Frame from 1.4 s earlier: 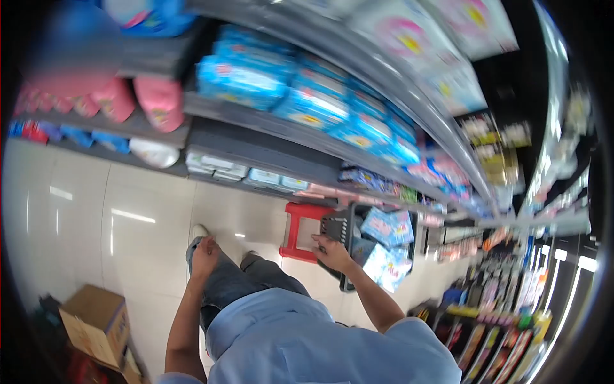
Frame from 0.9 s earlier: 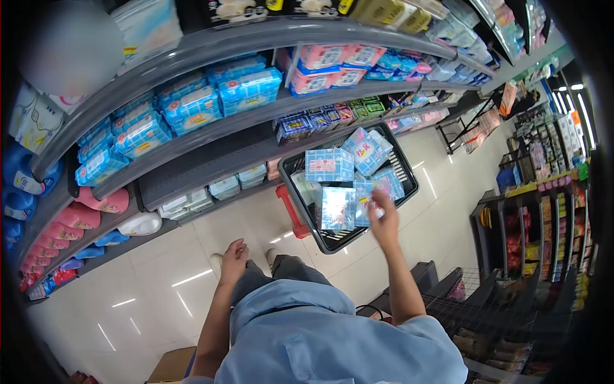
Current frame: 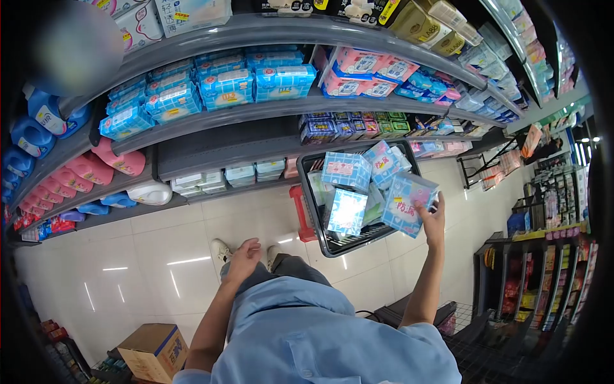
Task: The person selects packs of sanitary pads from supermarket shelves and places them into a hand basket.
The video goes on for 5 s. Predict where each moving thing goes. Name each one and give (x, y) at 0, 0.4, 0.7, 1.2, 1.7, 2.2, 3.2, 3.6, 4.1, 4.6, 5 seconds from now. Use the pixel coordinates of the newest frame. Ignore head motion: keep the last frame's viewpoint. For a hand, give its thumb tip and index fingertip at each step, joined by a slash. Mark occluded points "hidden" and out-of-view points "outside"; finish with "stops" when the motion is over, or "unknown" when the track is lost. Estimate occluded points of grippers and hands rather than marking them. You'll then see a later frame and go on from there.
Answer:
light blue checkered sanitary pad pack: (409, 204) (304, 192) (209, 222) (155, 193) (156, 151) (159, 149) (156, 148) (145, 156) (152, 152) stops
left hand: (261, 250)/(257, 240) (248, 224)/(272, 223) (190, 239)/(208, 232) (153, 244)/(163, 237) (182, 277)/(191, 274) (178, 263)/(184, 261) stops
right hand: (416, 203)/(438, 193) (315, 218)/(345, 166) (226, 247)/(217, 186) (169, 200)/(161, 160) (161, 156)/(163, 127) (168, 153)/(162, 131) (162, 148)/(157, 129) (142, 146)/(133, 135) stops

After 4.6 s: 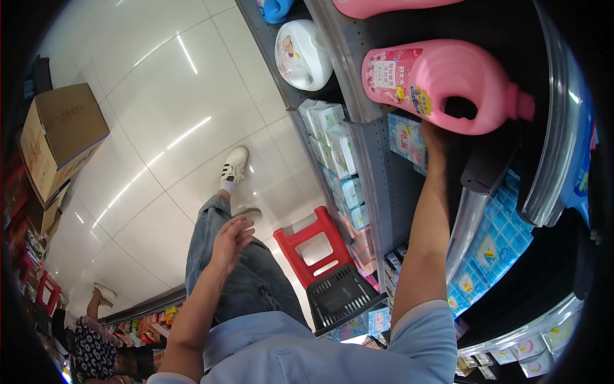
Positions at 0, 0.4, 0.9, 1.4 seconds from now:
right hand: (427, 107)/(441, 94) (422, 109)/(440, 96) (412, 148)/(439, 127) (408, 165)/(439, 147)

